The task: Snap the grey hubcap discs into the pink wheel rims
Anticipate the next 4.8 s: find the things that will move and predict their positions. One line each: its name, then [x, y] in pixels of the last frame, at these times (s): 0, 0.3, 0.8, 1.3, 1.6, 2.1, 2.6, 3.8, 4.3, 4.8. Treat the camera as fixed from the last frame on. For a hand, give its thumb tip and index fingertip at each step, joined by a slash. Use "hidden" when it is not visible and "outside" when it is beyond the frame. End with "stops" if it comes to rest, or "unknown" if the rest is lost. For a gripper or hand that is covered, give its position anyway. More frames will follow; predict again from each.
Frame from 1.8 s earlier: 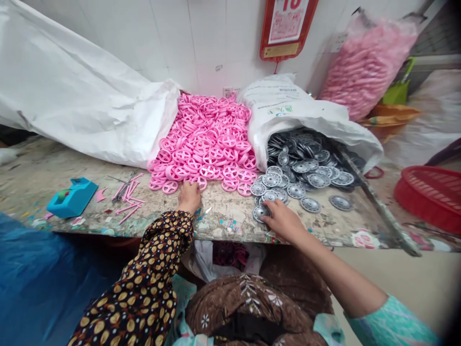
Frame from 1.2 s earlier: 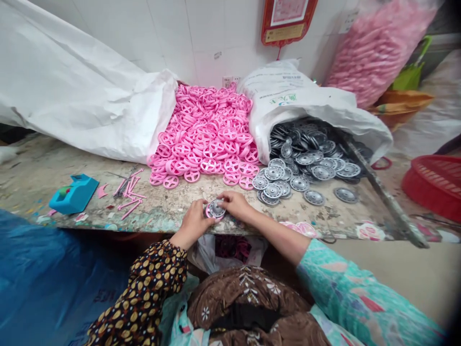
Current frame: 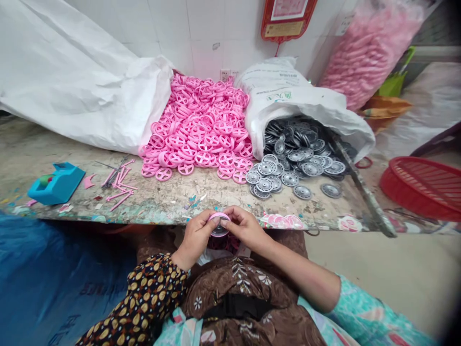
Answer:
pink wheel rim: [219, 222] [220, 233] hidden hidden hidden hidden hidden hidden hidden hidden
grey hubcap disc: [220, 227] [220, 238] hidden hidden hidden hidden hidden hidden hidden hidden
pink wheel rim: [225, 172] [225, 172] [225, 171] [221, 182] [216, 199] [221, 225] hidden hidden hidden hidden
grey hubcap disc: hidden hidden [252, 174] [230, 178] [217, 204] [221, 228] hidden hidden hidden hidden
pink wheel rim: hidden hidden hidden hidden [223, 180] [223, 180] [225, 181] [222, 232] hidden hidden
grey hubcap disc: hidden hidden hidden hidden hidden hidden [256, 189] [222, 232] hidden hidden
pink wheel rim: hidden hidden hidden hidden hidden hidden hidden [186, 167] [186, 166] [205, 195]
pink wheel rim: hidden hidden hidden hidden [240, 176] [240, 176] [240, 176] [240, 176] [240, 176] [227, 195]
left hand: [220, 218]/[224, 219] [223, 230]/[225, 232] [221, 178]/[225, 172] [216, 179]/[216, 180] [217, 198]/[214, 195] [223, 219]/[220, 219] [220, 186]/[223, 182] [220, 224]/[216, 220] [188, 174]/[188, 171] [202, 202]/[202, 199]
right hand: [222, 220]/[222, 218] [222, 232]/[225, 232] [251, 181]/[253, 178] [233, 175]/[232, 175] [219, 199]/[218, 189] [223, 225]/[220, 220] [258, 188]/[261, 185] [222, 228]/[221, 226] [249, 180]/[247, 181] [236, 201]/[231, 194]

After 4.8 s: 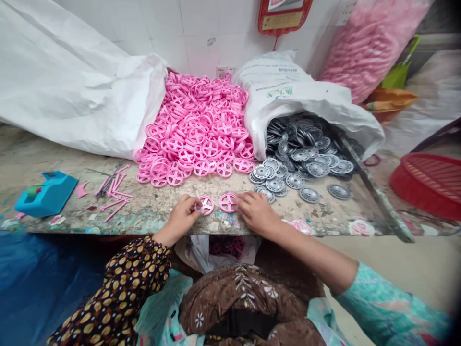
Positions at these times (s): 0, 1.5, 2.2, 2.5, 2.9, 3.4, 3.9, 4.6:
pink wheel rim: [205, 205] [226, 249] hidden hidden hidden hidden hidden hidden
grey hubcap disc: [264, 195] [225, 243] hidden hidden hidden hidden hidden hidden
pink wheel rim: [228, 202] [229, 205] [223, 195] [225, 215] [225, 232] [223, 236] hidden hidden
grey hubcap disc: hidden [258, 194] [245, 191] [226, 213] [225, 233] [223, 240] hidden hidden
pink wheel rim: hidden hidden hidden hidden hidden [200, 176] [199, 173] [207, 197]
grey hubcap disc: hidden hidden hidden hidden hidden [256, 177] [255, 176] [231, 199]
left hand: [202, 210]/[202, 206] [224, 235]/[223, 231] [219, 192]/[222, 193] [224, 210]/[224, 208] [225, 227]/[224, 224] [226, 230]/[225, 232] [202, 183]/[198, 174] [202, 193]/[204, 192]
right hand: [238, 208]/[233, 200] [226, 242]/[222, 235] [250, 187]/[246, 184] [230, 208]/[232, 201] [228, 226]/[228, 222] [225, 235]/[227, 231] [255, 182]/[254, 177] [243, 199]/[238, 198]

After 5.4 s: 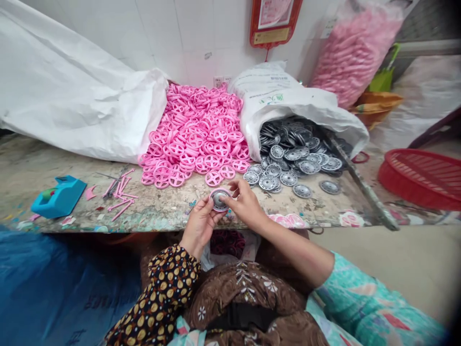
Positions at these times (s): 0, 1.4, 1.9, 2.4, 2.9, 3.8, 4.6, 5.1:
pink wheel rim: [213, 178] [212, 181] [217, 202] [220, 214] hidden hidden hidden hidden
grey hubcap disc: [251, 177] [248, 182] [218, 201] [221, 216] hidden hidden hidden hidden
pink wheel rim: hidden hidden [213, 175] [213, 175] [213, 175] [213, 200] [222, 210] [232, 234]
grey hubcap disc: hidden hidden [247, 181] [247, 181] [246, 181] [241, 184] [222, 212] [232, 233]
left hand: [214, 200]/[214, 196] [215, 183]/[211, 176] [219, 200]/[217, 198] [222, 211]/[221, 209] [211, 188]/[214, 185] [217, 201]/[211, 193] [222, 207]/[220, 205] [187, 196]/[187, 192]
right hand: [221, 196]/[225, 188] [255, 176]/[253, 178] [224, 196]/[222, 185] [224, 212]/[227, 209] [247, 184]/[247, 184] [241, 180]/[240, 179] [225, 207]/[223, 206] [235, 207]/[233, 200]

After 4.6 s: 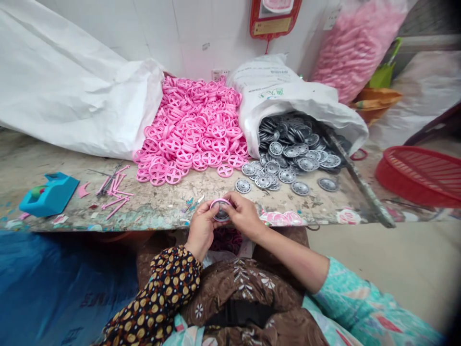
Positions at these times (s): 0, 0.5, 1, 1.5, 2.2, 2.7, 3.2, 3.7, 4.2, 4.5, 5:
pink wheel rim: [220, 209] [231, 232] hidden hidden hidden hidden hidden hidden hidden hidden hidden
grey hubcap disc: [220, 210] [231, 231] hidden hidden hidden hidden hidden hidden hidden hidden hidden
pink wheel rim: [174, 176] [174, 176] [189, 184] [216, 206] [216, 208] [215, 209] [222, 208] [221, 234] hidden hidden hidden
grey hubcap disc: [243, 185] [243, 185] [230, 193] [217, 200] [217, 204] [218, 208] [222, 214] hidden hidden hidden hidden
left hand: [221, 205]/[219, 203] [185, 194]/[185, 189] [190, 190]/[190, 189] [218, 211]/[211, 199] [220, 214]/[212, 200] [222, 217]/[214, 203] [219, 210]/[217, 209] [204, 217]/[204, 210] [170, 163]/[161, 154] [189, 155]/[181, 151] [207, 173]/[202, 167]
right hand: [224, 205]/[222, 205] [234, 206]/[232, 198] [246, 187]/[241, 180] [220, 196]/[217, 194] [220, 200]/[216, 197] [222, 207]/[217, 202] [221, 214]/[218, 209] [225, 234]/[218, 227] [222, 172]/[223, 157] [206, 163]/[211, 145] [212, 182]/[217, 166]

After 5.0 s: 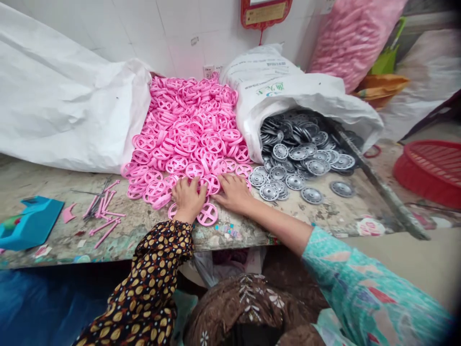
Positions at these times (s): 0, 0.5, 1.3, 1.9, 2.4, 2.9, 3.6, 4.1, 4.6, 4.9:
pink wheel rim: [207, 214] [215, 227] [213, 224] [221, 229] [227, 241] hidden hidden hidden hidden hidden
grey hubcap disc: hidden [269, 194] [267, 193] [222, 238] [227, 252] hidden hidden hidden hidden hidden
pink wheel rim: hidden [232, 207] [235, 217] [235, 217] [235, 217] [235, 218] [227, 218] [221, 226] [227, 235] [232, 265]
grey hubcap disc: hidden hidden hidden hidden [259, 181] [259, 181] [258, 179] [223, 228] [229, 246] [233, 269]
left hand: [205, 186]/[199, 178] [213, 227]/[212, 211] [214, 237]/[220, 232] [217, 231]/[213, 223] [226, 240]/[220, 237] [230, 231]/[235, 222] [232, 226]/[232, 223] [217, 218]/[215, 215] [226, 232]/[221, 228] [222, 237]/[215, 225]
right hand: [212, 196]/[216, 176] [218, 231]/[216, 215] [266, 196]/[266, 183] [227, 227]/[226, 223] [228, 237]/[226, 232] [248, 223]/[241, 219] [255, 186]/[252, 184] [228, 220]/[220, 211] [230, 233]/[226, 224] [235, 260]/[226, 255]

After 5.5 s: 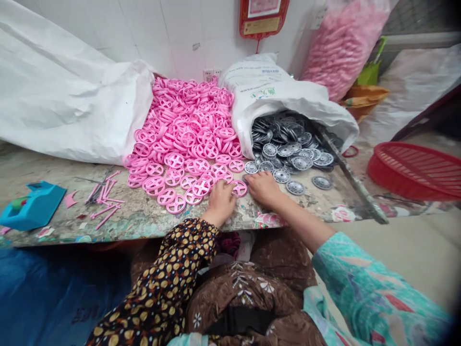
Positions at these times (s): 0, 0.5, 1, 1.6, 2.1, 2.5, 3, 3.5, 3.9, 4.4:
pink wheel rim: [239, 188] [231, 197] [232, 198] [220, 247] hidden hidden hidden hidden hidden hidden
grey hubcap disc: [249, 179] [233, 193] [231, 202] [220, 248] hidden hidden hidden hidden hidden hidden
pink wheel rim: hidden hidden hidden [194, 197] [194, 197] [196, 193] [211, 208] [211, 207] [209, 210] [220, 217]
grey hubcap disc: hidden hidden hidden hidden [263, 182] [263, 182] [235, 205] [231, 206] [237, 192] [220, 215]
left hand: [234, 195]/[236, 189] [234, 200]/[226, 190] [232, 205]/[230, 200] [217, 247]/[225, 237] [203, 215]/[207, 209] [201, 193]/[200, 191] [214, 212]/[209, 196] [217, 214]/[207, 199] [211, 205]/[210, 202] [215, 210]/[216, 207]
right hand: [249, 184]/[247, 181] [235, 187]/[233, 185] [232, 200]/[229, 198] [287, 177]/[298, 169] [277, 160]/[290, 149] [255, 175]/[266, 161] [241, 201]/[240, 192] [231, 213]/[229, 203] [233, 190]/[231, 183] [224, 211]/[218, 194]

